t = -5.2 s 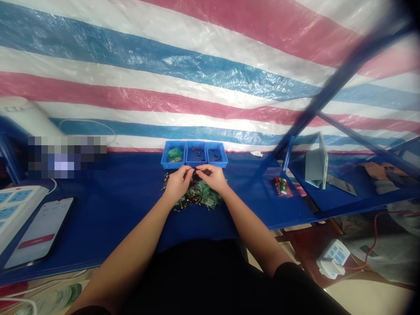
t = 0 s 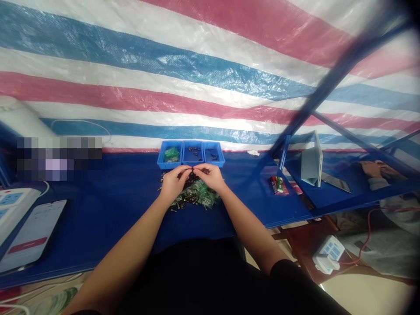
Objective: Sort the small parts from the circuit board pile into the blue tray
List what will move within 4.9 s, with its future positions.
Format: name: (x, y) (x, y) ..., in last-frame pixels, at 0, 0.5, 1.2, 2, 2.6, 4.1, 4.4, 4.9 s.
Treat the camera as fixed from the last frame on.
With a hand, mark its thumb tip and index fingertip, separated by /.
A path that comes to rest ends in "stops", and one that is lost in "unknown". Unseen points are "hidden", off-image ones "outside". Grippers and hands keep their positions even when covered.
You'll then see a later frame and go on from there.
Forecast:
small black component: (192, 168) (192, 168) (193, 168) (212, 159) hidden hidden hidden hidden
small green circuit board: hidden hidden hidden hidden hidden (198, 179) (195, 168) (193, 170)
right hand: (195, 171)/(194, 169) (195, 170)/(194, 168) (195, 171)/(194, 168) (213, 160)/(212, 160) (203, 175)/(203, 174) (199, 174)/(200, 174) (199, 166)/(201, 166) (199, 164)/(199, 165)

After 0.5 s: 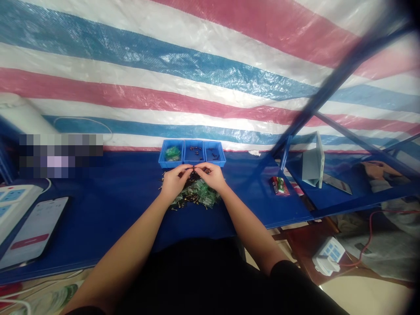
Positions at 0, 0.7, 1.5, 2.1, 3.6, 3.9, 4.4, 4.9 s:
small black component: (194, 167) (194, 167) (213, 158) hidden hidden hidden hidden hidden
small green circuit board: hidden hidden hidden hidden (199, 179) (196, 168) (194, 169) (192, 168)
right hand: (196, 170)/(195, 167) (196, 170)/(195, 167) (214, 160)/(213, 159) (204, 174)/(203, 174) (200, 174)/(201, 174) (201, 165)/(202, 166) (200, 163)/(200, 165) (198, 169)/(198, 169)

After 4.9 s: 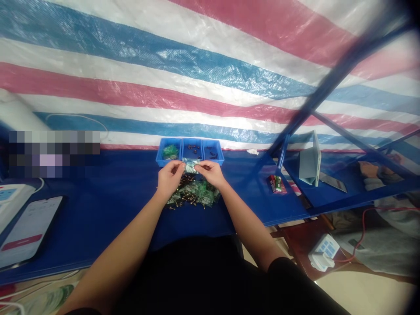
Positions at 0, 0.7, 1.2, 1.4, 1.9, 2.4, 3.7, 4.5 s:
small green circuit board: (190, 166) (191, 165) (192, 165) (192, 165) (194, 163) (192, 165) (195, 169) (171, 154)
left hand: (184, 165)/(184, 164) (187, 168)/(185, 165) (186, 167)/(184, 163) (186, 167)/(185, 165) (184, 165)/(186, 164) (185, 166)/(182, 161) (189, 170)/(190, 168) (174, 165)/(172, 158)
right hand: (196, 168)/(196, 168) (199, 164)/(197, 166) (198, 165)/(201, 162) (198, 165)/(199, 159) (204, 158)/(198, 164) (198, 165)/(201, 163) (200, 163)/(198, 162) (200, 164)/(197, 164)

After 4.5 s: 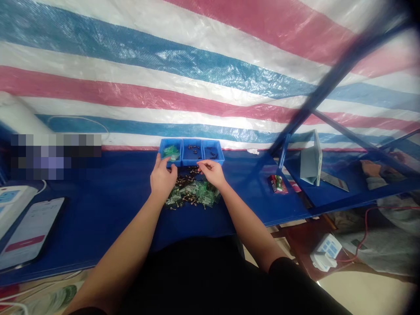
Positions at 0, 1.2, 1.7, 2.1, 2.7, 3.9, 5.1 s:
left hand: (175, 166)/(172, 159) (184, 175)/(183, 173) (192, 172)/(191, 171) stops
right hand: (200, 164)/(197, 165) (198, 174)/(197, 172) (195, 170)/(192, 169) stops

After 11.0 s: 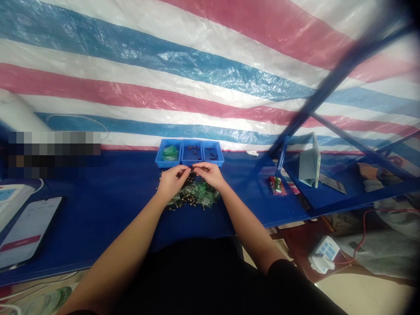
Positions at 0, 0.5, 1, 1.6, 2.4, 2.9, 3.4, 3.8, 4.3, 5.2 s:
small black component: (192, 167) (191, 168) (191, 167) (191, 168) (191, 168) (202, 160) hidden hidden hidden hidden
right hand: (195, 170)/(193, 166) (194, 171)/(192, 167) (194, 171)/(192, 167) (194, 171)/(192, 166) (194, 171)/(192, 167) (204, 160)/(203, 158) (214, 155)/(212, 151) (204, 172)/(203, 171) (202, 174)/(200, 175) (196, 168)/(195, 165)

